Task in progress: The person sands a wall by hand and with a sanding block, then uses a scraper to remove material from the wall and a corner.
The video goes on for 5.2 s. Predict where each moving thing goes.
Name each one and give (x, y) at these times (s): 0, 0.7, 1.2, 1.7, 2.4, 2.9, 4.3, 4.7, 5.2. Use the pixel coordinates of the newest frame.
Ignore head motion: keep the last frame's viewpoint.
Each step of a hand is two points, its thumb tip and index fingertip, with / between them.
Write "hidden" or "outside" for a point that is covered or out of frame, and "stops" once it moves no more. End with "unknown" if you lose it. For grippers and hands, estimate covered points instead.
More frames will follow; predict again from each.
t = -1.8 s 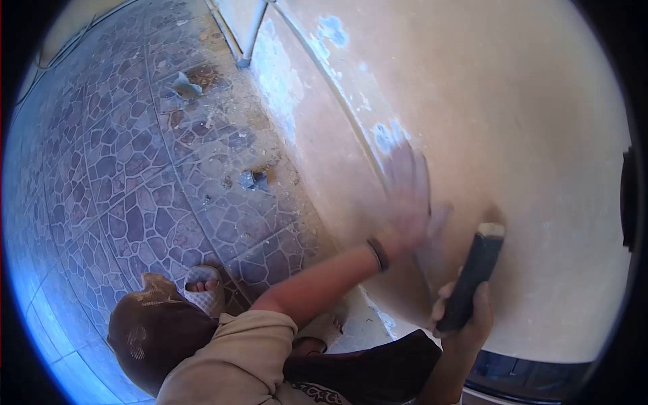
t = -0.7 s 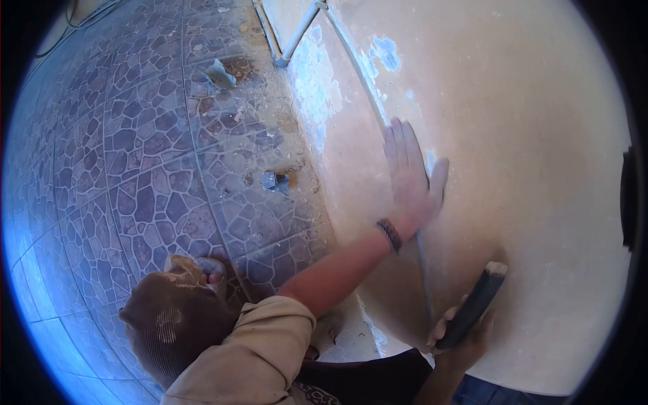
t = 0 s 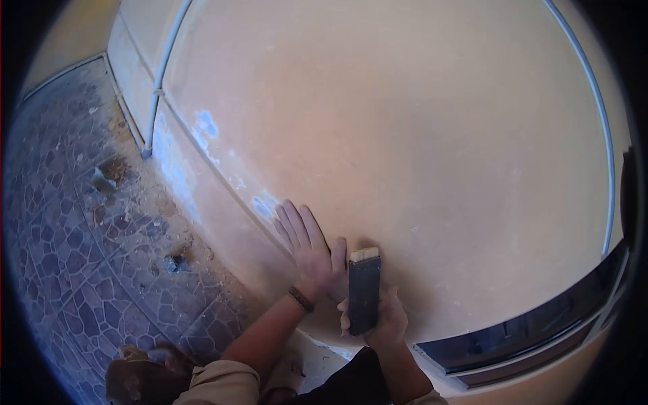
wooden sanding block wrapped in black sandpaper: (363, 291) (407, 315) (413, 308) (433, 289) (448, 310) (463, 293) (569, 285) (562, 268) (552, 198)
left hand: (343, 240)/(301, 206) (436, 161)/(435, 103) (400, 268)/(411, 237) (360, 303)/(374, 289) (385, 231)/(391, 187) (508, 66)/(525, 25) (549, 23)/(555, 8) (551, 32)/(559, 20) (562, 23)/(562, 19)
right hand: (402, 287)/(353, 288) (444, 320)/(392, 308) (451, 310)/(397, 301) (464, 297)/(428, 272) (467, 326)/(437, 297) (490, 312)/(463, 276) (569, 303)/(569, 288) (555, 266)/(565, 276) (541, 184)/(541, 189)

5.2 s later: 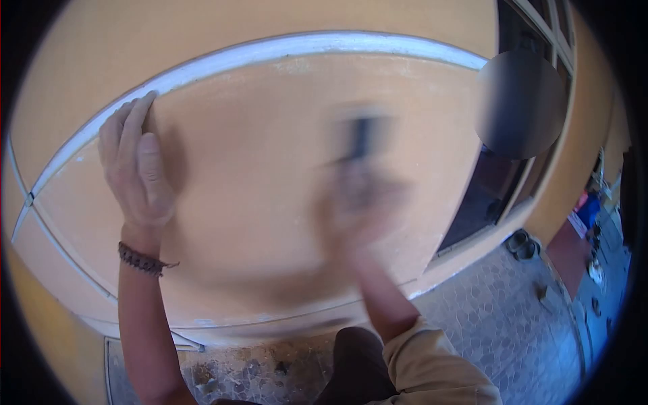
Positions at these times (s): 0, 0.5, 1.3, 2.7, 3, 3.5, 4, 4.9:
wooden sanding block wrapped in black sandpaper: (358, 154) (270, 133) (425, 215) (331, 278) (344, 300) (375, 314) (380, 294) (288, 272)
left hand: (148, 133)/(148, 93) (104, 164)/(104, 123) (156, 147)/(131, 118) (184, 197)/(173, 158) (160, 184)/(122, 147) (158, 185)/(125, 153) (153, 191)/(121, 161) (178, 218)/(150, 184)
right hand: (331, 173)/(340, 165) (250, 149)/(274, 141) (418, 218)/(414, 221) (311, 279)/(328, 283) (334, 310)/(348, 305) (374, 315)/(381, 309) (382, 294)/(392, 282) (314, 275)/(282, 265)

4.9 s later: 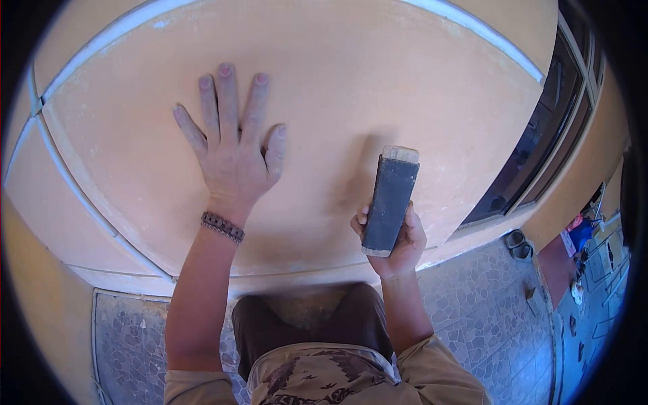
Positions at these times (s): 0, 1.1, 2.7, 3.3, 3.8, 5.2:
wooden sanding block wrapped in black sandpaper: (390, 201) (489, 116) (362, 74) (497, 95) (513, 144) (435, 193)
left hand: (279, 124)/(262, 74) (192, 72)/(181, 22) (231, 48)/outside (230, 67)/(229, 8) (248, 57)/(239, 1) (249, 257)/(208, 245)
right hand: (417, 205)/(385, 193) (482, 113)/(489, 119) (388, 73)/(394, 101) (488, 104)/(493, 101) (510, 143)/(503, 149) (425, 187)/(427, 194)

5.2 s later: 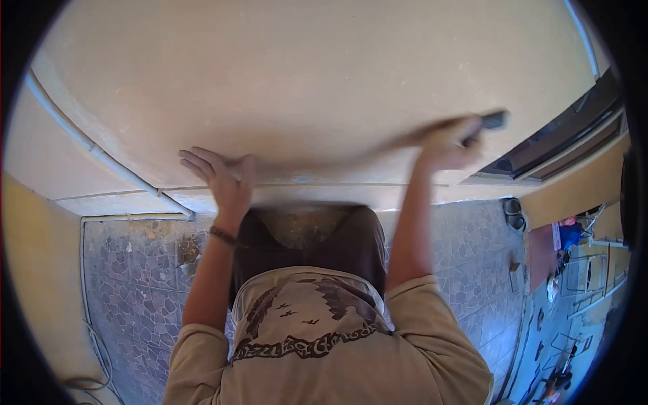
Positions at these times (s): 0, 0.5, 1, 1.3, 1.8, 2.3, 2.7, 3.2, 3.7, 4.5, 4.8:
wooden sanding block wrapped in black sandpaper: (479, 127) (326, 184) (290, 169) (265, 141) (288, 151) (318, 178) (334, 190) (312, 189) (291, 194) (282, 196) (284, 196)
left hand: (249, 161)/(199, 147) (303, 208)/(304, 194) (275, 173)/(285, 165) (256, 144)/(274, 138) (275, 152)/(291, 147) (309, 179)/(328, 179) (325, 183)/(346, 185) (308, 183)/(326, 184) (291, 187)/(306, 185) (279, 190)/(291, 188) (280, 188)/(292, 188)
right hand: (472, 115)/(467, 125) (319, 197)/(330, 180) (299, 187)/(306, 177) (272, 151)/(281, 139) (297, 165)/(307, 157) (319, 192)/(324, 178) (337, 197)/(340, 183) (319, 195)/(317, 178) (306, 200)/(301, 185) (288, 199)/(284, 182) (291, 203)/(289, 186)

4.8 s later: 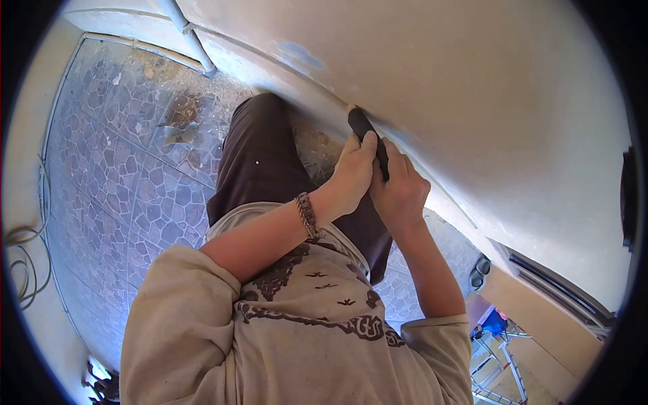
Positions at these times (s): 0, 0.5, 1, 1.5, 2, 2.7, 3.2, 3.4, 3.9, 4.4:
wooden sanding block wrapped in black sandpaper: (370, 143) (383, 147) (355, 125) (376, 137) (388, 145) (358, 129) (327, 114) (363, 147) (398, 231) (398, 233)
left hand: (371, 130)/(381, 139) (381, 132)/(388, 142) (358, 113)/(369, 115) (378, 121)/(388, 134) (384, 127)/(393, 142) (356, 114)/(371, 129) (334, 102)/(353, 118) (366, 131)/(373, 149) (414, 115)/(358, 97) (335, 66)/(295, 64)
right hand: (373, 159)/(387, 139) (384, 159)/(401, 142) (359, 145)/(376, 128) (379, 155)/(397, 141) (386, 162)/(401, 150) (356, 147)/(373, 134) (324, 123)/(339, 119) (363, 162)/(378, 153) (400, 240)/(400, 237) (399, 242)/(400, 238)

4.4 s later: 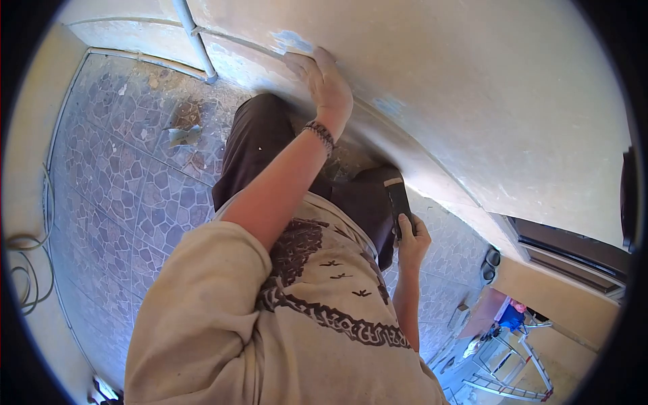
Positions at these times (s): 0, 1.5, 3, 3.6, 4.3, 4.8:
wooden sanding block wrapped in black sandpaper: (401, 208) (384, 140) (359, 114) (371, 113) (393, 195) (379, 152)
left hand: (323, 48)/(290, 55) (362, 118)/(387, 127) (347, 100)/(367, 110) (353, 98)/(373, 108) (396, 87)/(349, 83) (365, 123)/(354, 116)
right hand: (403, 216)/(404, 214) (387, 154)/(397, 145) (363, 120)/(370, 119) (370, 121)/(382, 122) (391, 204)/(394, 202) (389, 169)/(398, 148)

